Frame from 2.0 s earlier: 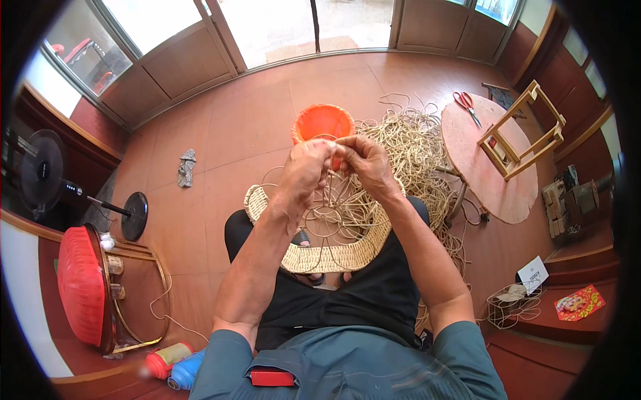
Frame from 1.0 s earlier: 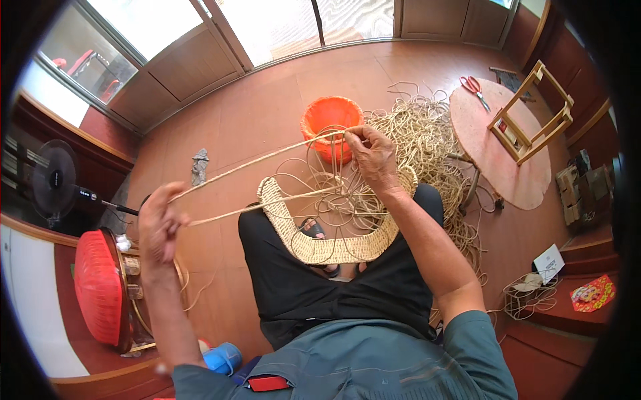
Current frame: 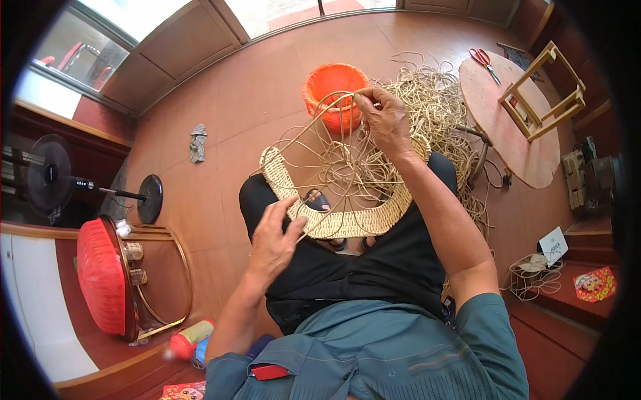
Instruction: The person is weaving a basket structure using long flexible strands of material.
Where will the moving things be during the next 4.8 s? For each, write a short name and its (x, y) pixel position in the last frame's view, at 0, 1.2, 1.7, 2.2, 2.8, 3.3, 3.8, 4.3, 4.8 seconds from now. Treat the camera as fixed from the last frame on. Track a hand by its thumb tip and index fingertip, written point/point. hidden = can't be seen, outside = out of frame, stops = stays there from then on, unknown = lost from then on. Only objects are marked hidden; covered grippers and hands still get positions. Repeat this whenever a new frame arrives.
long straw weaving strand: (301, 212) (347, 99) (344, 98) (345, 99) (348, 105) (347, 109) (343, 111) (347, 133) (346, 157)
left hand: (293, 215)/(287, 198) (346, 94)/(340, 93) (340, 84)/(337, 95) (348, 83)/(341, 94) (354, 99)/(351, 109) (350, 104)/(344, 124) (351, 108)/(343, 126) (353, 131)/(341, 145) (350, 154)/(339, 165)
right hand: (355, 95)/(353, 97) (353, 104)/(353, 103) (351, 105)/(351, 107) (352, 102)/(351, 104) (360, 107)/(357, 108) (358, 104)/(352, 102) (351, 98)/(350, 101) (366, 144)/(364, 134) (347, 200)/(352, 174)

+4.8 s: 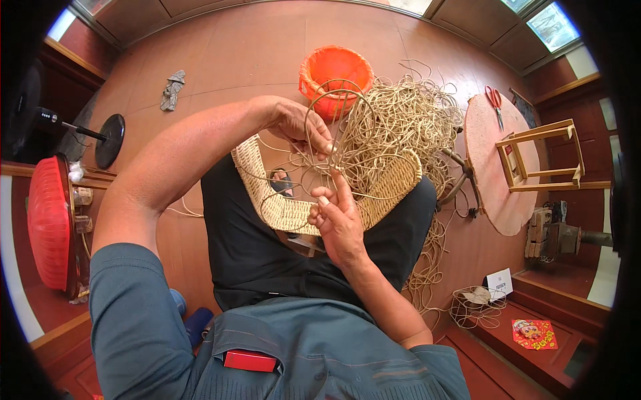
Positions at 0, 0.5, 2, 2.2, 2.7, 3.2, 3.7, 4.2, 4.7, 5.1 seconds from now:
long straw weaving strand: (332, 152) (325, 166) (334, 198) (289, 200) (124, 188) (221, 200) (164, 184) (203, 191) (299, 123) (333, 75)
left hand: (337, 150)/(321, 158) (321, 169)/(310, 171) (332, 213)/(335, 227) (273, 207)/(274, 234) unknown
right hand: (322, 199)/(331, 170) (322, 181)/(326, 159) (341, 163)/(347, 150) (338, 157)/(345, 150) (337, 154)/(348, 151) (338, 154)/(348, 150) (345, 153)/(352, 148) (342, 152)/(348, 148) stops

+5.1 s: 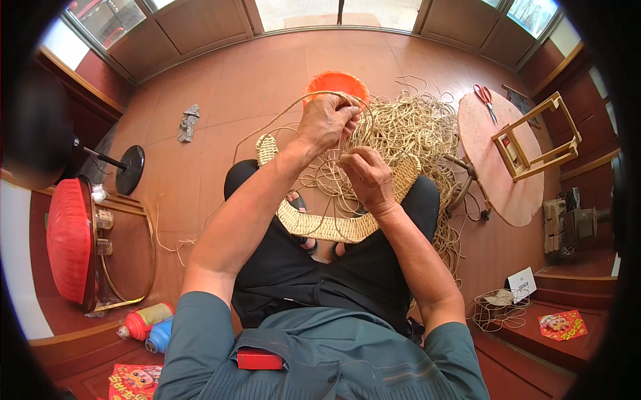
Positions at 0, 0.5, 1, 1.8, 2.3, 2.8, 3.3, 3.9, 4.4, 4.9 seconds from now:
long straw weaving strand: (325, 93) (325, 116) (328, 136) (325, 191) (208, 222) (154, 255) (251, 244) (202, 192) (313, 118) (327, 118)
left hand: (356, 107)/(359, 109) (335, 143)/(332, 123) (331, 166)/(337, 134) (323, 199)/(326, 203) (161, 231)/(168, 241) (63, 311)/(70, 321) (301, 230)/(301, 222) (175, 183)/(175, 177) (332, 124)/(335, 124) (347, 127)/(343, 125)

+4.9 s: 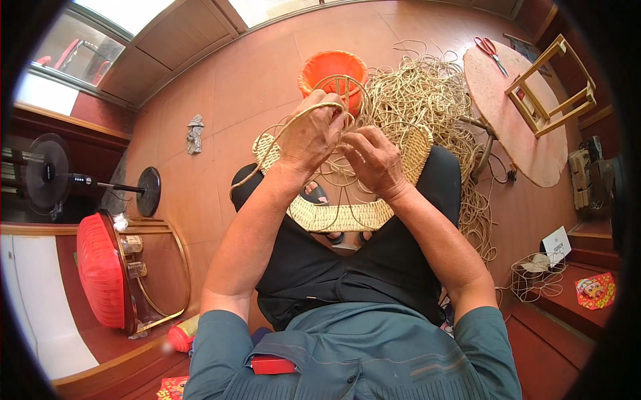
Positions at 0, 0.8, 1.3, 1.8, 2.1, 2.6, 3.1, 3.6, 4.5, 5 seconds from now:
long straw weaving strand: (320, 105) (318, 108) (317, 116) (321, 120) (326, 146) (321, 160) (331, 167) (271, 217) (264, 240) (191, 222)
left hand: (343, 110)/(339, 108) (338, 117)/(333, 107) (335, 147)/(320, 108) (338, 150)/(334, 106) (340, 153)/(345, 115) (339, 155)/(348, 130) (331, 176)/(332, 172) (255, 225)/(256, 214) (242, 217)/(241, 207) (163, 247)/(165, 244)

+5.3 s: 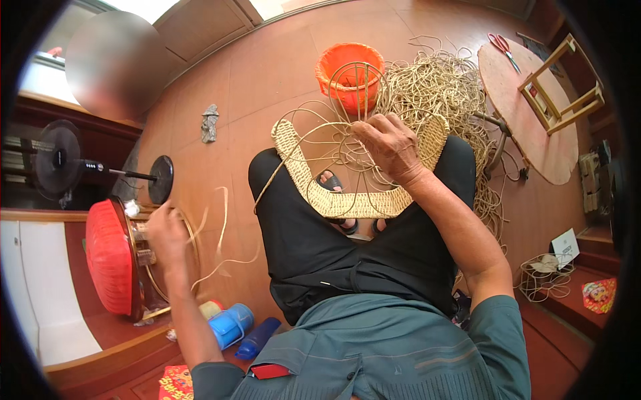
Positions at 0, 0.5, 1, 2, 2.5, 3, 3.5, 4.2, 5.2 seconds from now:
long straw weaving strand: (224, 205) (306, 149) (318, 152) (352, 171) (226, 243) (216, 237) (309, 217) (173, 278) (315, 151)
left hand: (173, 210)/(169, 202) (351, 168)/(352, 155) (358, 164)/(353, 143) (356, 186)/(353, 196) (194, 283)/(188, 287) (180, 250)/(171, 237) (308, 232)/(304, 215) (149, 269)/(145, 270) (368, 139)/(362, 102)
right hand: (361, 136)/(359, 130) (359, 136)/(356, 132) (367, 134)/(364, 126) (368, 140)/(359, 129) (358, 141)/(357, 129) (357, 131)/(361, 121) (352, 130)/(357, 125) (351, 139)/(356, 136) (368, 131)/(366, 115)

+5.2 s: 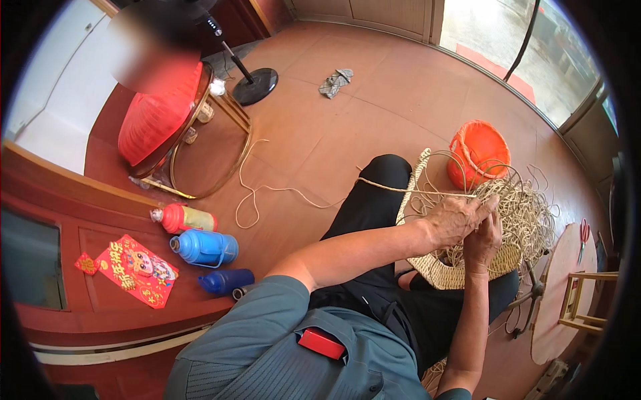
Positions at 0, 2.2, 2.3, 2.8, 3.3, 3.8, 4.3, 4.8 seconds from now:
long straw weaving strand: (431, 193) (403, 229) (404, 235) (271, 141) (457, 206) (505, 177) stops
left hand: (472, 221)/(492, 194) (398, 225)/(400, 211) (413, 245)/(415, 229) (201, 123)/(195, 129) (453, 210)/(464, 198) (489, 190)/(486, 180) (508, 175)/(508, 171) (508, 169)/(503, 167)
right hand: (474, 214)/(483, 203) (457, 221)/(466, 224) (456, 223)/(466, 226) (459, 219)/(467, 222) (461, 217)/(467, 222) (461, 218)/(475, 211) (465, 218)/(486, 207) (516, 189)/(522, 182)

